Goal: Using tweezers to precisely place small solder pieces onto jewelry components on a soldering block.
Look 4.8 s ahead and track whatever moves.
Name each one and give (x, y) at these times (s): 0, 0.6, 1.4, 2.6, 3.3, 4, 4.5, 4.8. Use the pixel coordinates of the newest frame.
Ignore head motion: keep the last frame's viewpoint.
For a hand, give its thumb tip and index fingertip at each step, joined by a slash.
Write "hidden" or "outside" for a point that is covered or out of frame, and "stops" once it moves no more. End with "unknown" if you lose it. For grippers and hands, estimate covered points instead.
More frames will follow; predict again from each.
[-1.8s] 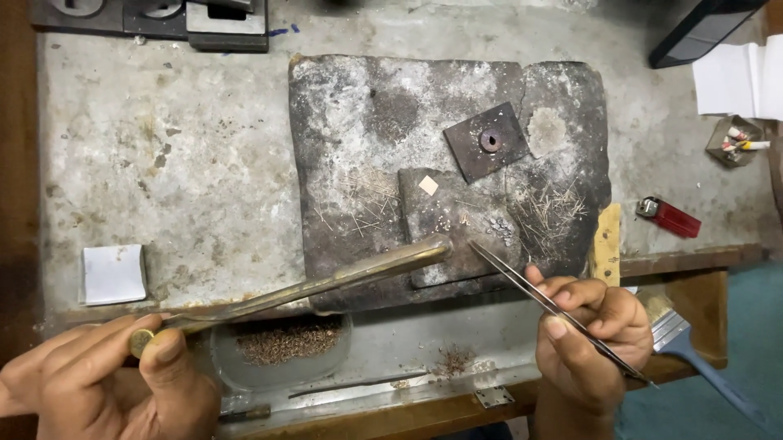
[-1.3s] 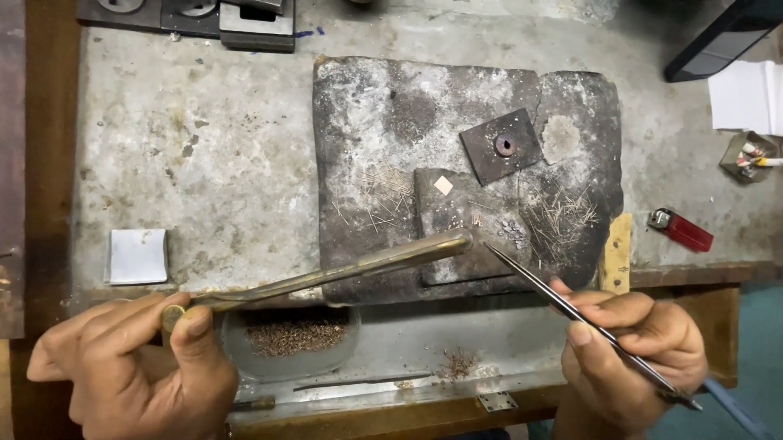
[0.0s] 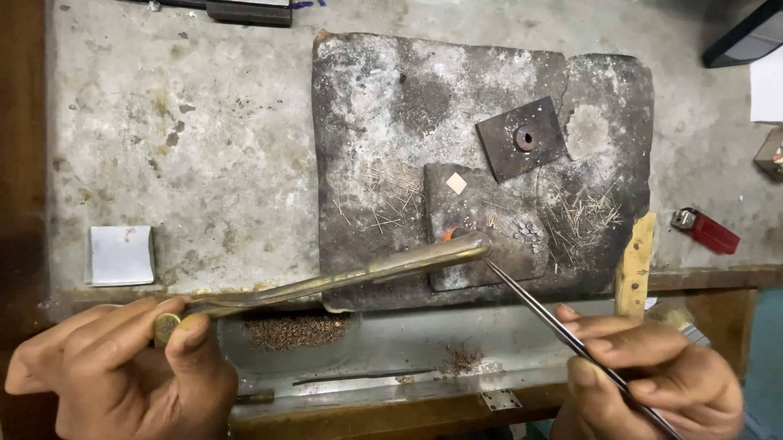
brass soldering torch: (321, 285) (322, 285) (321, 288) (299, 289) (306, 295) (309, 292) (318, 287) (326, 295)
steel tweezers: (585, 352) (577, 315) (577, 317) (589, 306) (603, 341) (612, 341) (588, 333) (585, 330)
left hand: (195, 309)/(178, 306) (189, 309)/(154, 314) (179, 310)/(160, 309) (156, 319)/(146, 318) (169, 319)/(154, 322) (170, 316)/(158, 318) (183, 315)/(160, 313) (191, 314)/(166, 317)
right hand: (586, 380)/(635, 390) (564, 318)/(600, 323) (565, 317)/(601, 321) (587, 317)/(629, 326) (587, 351)/(634, 369) (599, 344)/(643, 364) (581, 344)/(624, 349) (570, 339)/(614, 342)

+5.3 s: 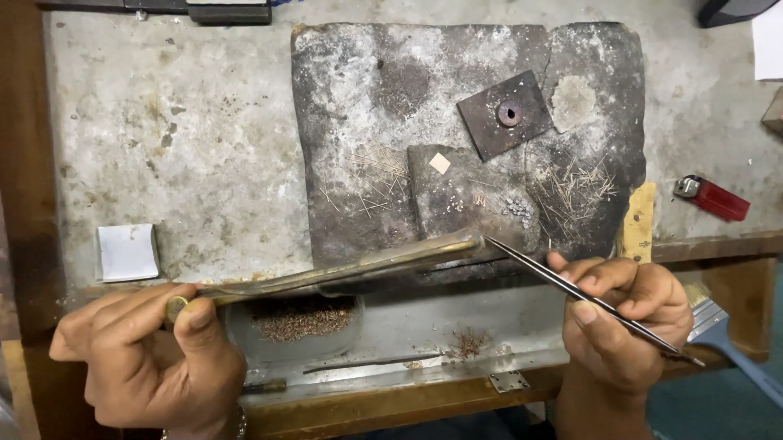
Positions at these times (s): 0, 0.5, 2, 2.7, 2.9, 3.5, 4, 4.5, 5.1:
brass soldering torch: (324, 275) (332, 274) (310, 269) (331, 270) (339, 276) (337, 282) (333, 283) (346, 281) (349, 280)
left hand: (197, 295)/(176, 298) (207, 296)/(187, 298) (183, 299)/(163, 301) (204, 298)/(190, 299) (207, 294)/(192, 298) (205, 311)/(190, 303) (206, 309)/(186, 307) (217, 305)/(195, 298) (212, 292)/(197, 293)
right hand: (583, 310)/(624, 312) (576, 312)/(619, 319) (579, 305)/(629, 320) (589, 314)/(627, 321) (584, 314)/(623, 323) (584, 316)/(624, 325) (580, 317)/(618, 324) stops

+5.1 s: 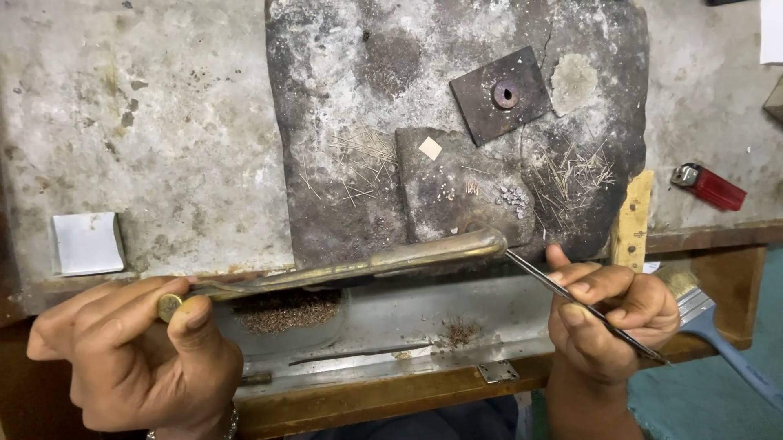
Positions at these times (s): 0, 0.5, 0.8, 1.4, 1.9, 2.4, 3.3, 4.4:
brass soldering torch: (333, 273) (328, 274) (311, 271) (317, 275) (324, 274) (289, 273) (287, 277) (300, 266)
steel tweezers: (587, 307) (585, 308) (579, 304) (581, 307) (584, 310) (571, 301) (573, 287) (588, 332)
left hand: (180, 288)/(164, 288) (177, 293)/(159, 289) (166, 302)/(145, 299) (169, 302)/(146, 298) (175, 297)/(155, 293) (141, 308)/(123, 302) (128, 310)/(114, 308) (151, 302)/(129, 305)
right hand: (574, 313)/(611, 320) (574, 316)/(609, 322) (572, 316)/(608, 322) (575, 320)/(611, 322) (573, 318)/(610, 324) (574, 320)/(609, 323) (566, 299)/(607, 309) (565, 334)/(618, 355)

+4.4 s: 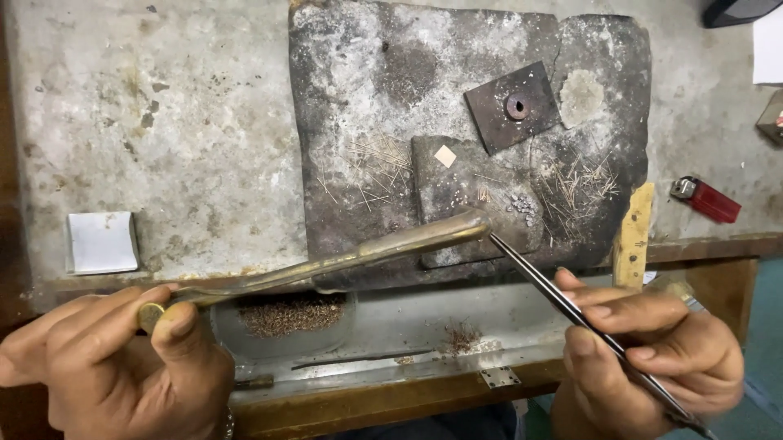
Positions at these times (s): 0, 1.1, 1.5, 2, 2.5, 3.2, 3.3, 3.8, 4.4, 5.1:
brass soldering torch: (314, 268) (307, 262) (307, 262) (306, 262) (305, 263) (319, 277) (320, 280) stops
steel tweezers: (599, 335) (568, 288) (568, 288) (567, 288) (568, 288) (576, 310) (576, 311) (574, 320) stops
left hand: (171, 300)/(146, 303) (157, 293)/(141, 298) (163, 293)/(143, 297) (159, 293)/(139, 296) (155, 295)/(142, 294) (169, 307)/(149, 305) (171, 309)/(152, 305) (172, 312)/(151, 303) (177, 308)/(153, 303) (181, 305)/(158, 301)
right hand: (577, 337)/(630, 356) (553, 289)/(593, 296) (551, 289)/(592, 295) (550, 289)/(592, 297) (551, 290)/(592, 297) (563, 316)/(601, 327) (565, 316)/(603, 329) (567, 327)/(603, 338) stops

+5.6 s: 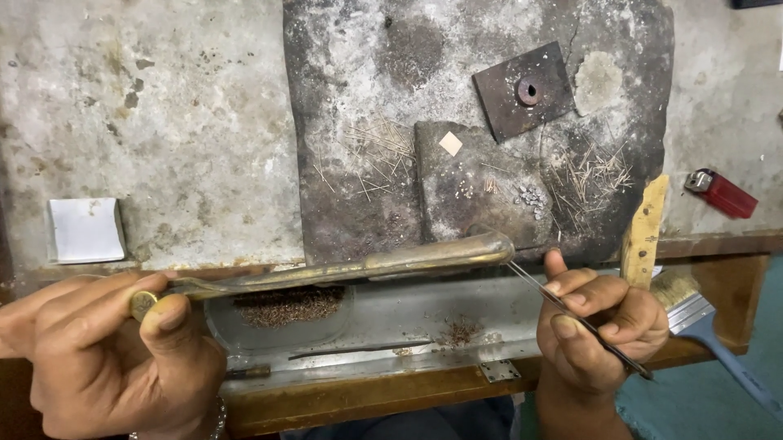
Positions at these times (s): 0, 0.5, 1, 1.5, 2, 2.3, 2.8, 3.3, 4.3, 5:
brass soldering torch: (323, 274) (294, 270) (291, 269) (300, 272) (263, 269) (231, 263) (261, 259) (275, 266) (283, 264) (313, 273)
steel tweezers: (580, 320) (570, 313) (569, 313) (593, 303) (634, 307) (662, 274) (695, 208) (674, 212) (667, 247) (600, 276)
left hand: (168, 293)/(143, 293) (134, 301)/(149, 306) (133, 308)/(123, 297) (135, 296)/(121, 296) (95, 320)/(82, 307) (31, 335)/(43, 315) (89, 311)/(75, 306) (110, 309)/(102, 300) (116, 309)/(97, 303) (147, 300)/(128, 289)
right hand: (567, 326)/(604, 335) (568, 327)/(604, 337) (566, 326)/(605, 336) (596, 322)/(634, 326) (619, 317)/(680, 327) (639, 265)/(700, 281) (677, 191)/(722, 221) (669, 196)/(715, 220) (660, 254)/(714, 254) (598, 289)/(638, 287)

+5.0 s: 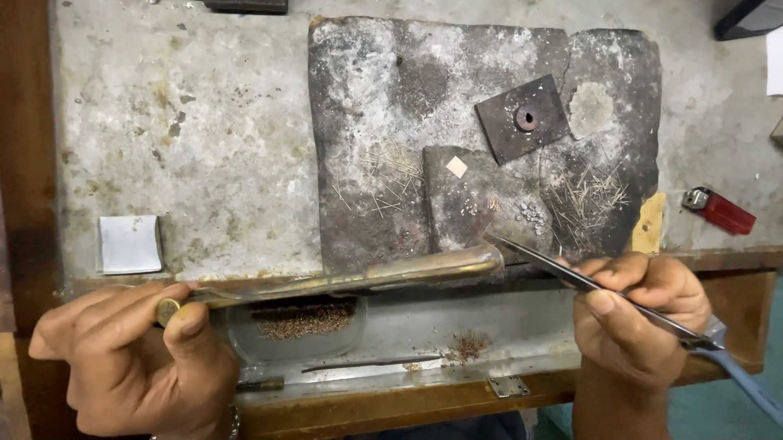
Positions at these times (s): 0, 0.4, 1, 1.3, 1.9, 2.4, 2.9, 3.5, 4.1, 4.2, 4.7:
brass soldering torch: (330, 285) (334, 286) (334, 290) (331, 289) (332, 288) (320, 284) (332, 288) (329, 287) (302, 274) (299, 274) (307, 273)
steel tweezers: (599, 290) (590, 296) (593, 304) (595, 305) (594, 305) (594, 306) (598, 308) (597, 306) (586, 301) (585, 300) (556, 358)
left hand: (188, 306)/(169, 297) (197, 301)/(175, 294) (191, 302)/(171, 296) (191, 306)/(166, 300) (190, 304)/(170, 298) (179, 304)/(164, 299) (188, 303)/(170, 300) (189, 304)/(168, 301) (160, 308)/(144, 303) (159, 310)/(141, 306) (160, 303)/(155, 295)
right hand: (599, 302)/(634, 299) (588, 307)/(624, 307) (588, 313)/(619, 316) (587, 315)/(619, 316) (587, 315)/(618, 316) (586, 315)/(618, 315) (587, 315)/(618, 315) (586, 313)/(619, 314) (586, 313)/(617, 314) (587, 313)/(618, 314) (539, 365)/(564, 372)

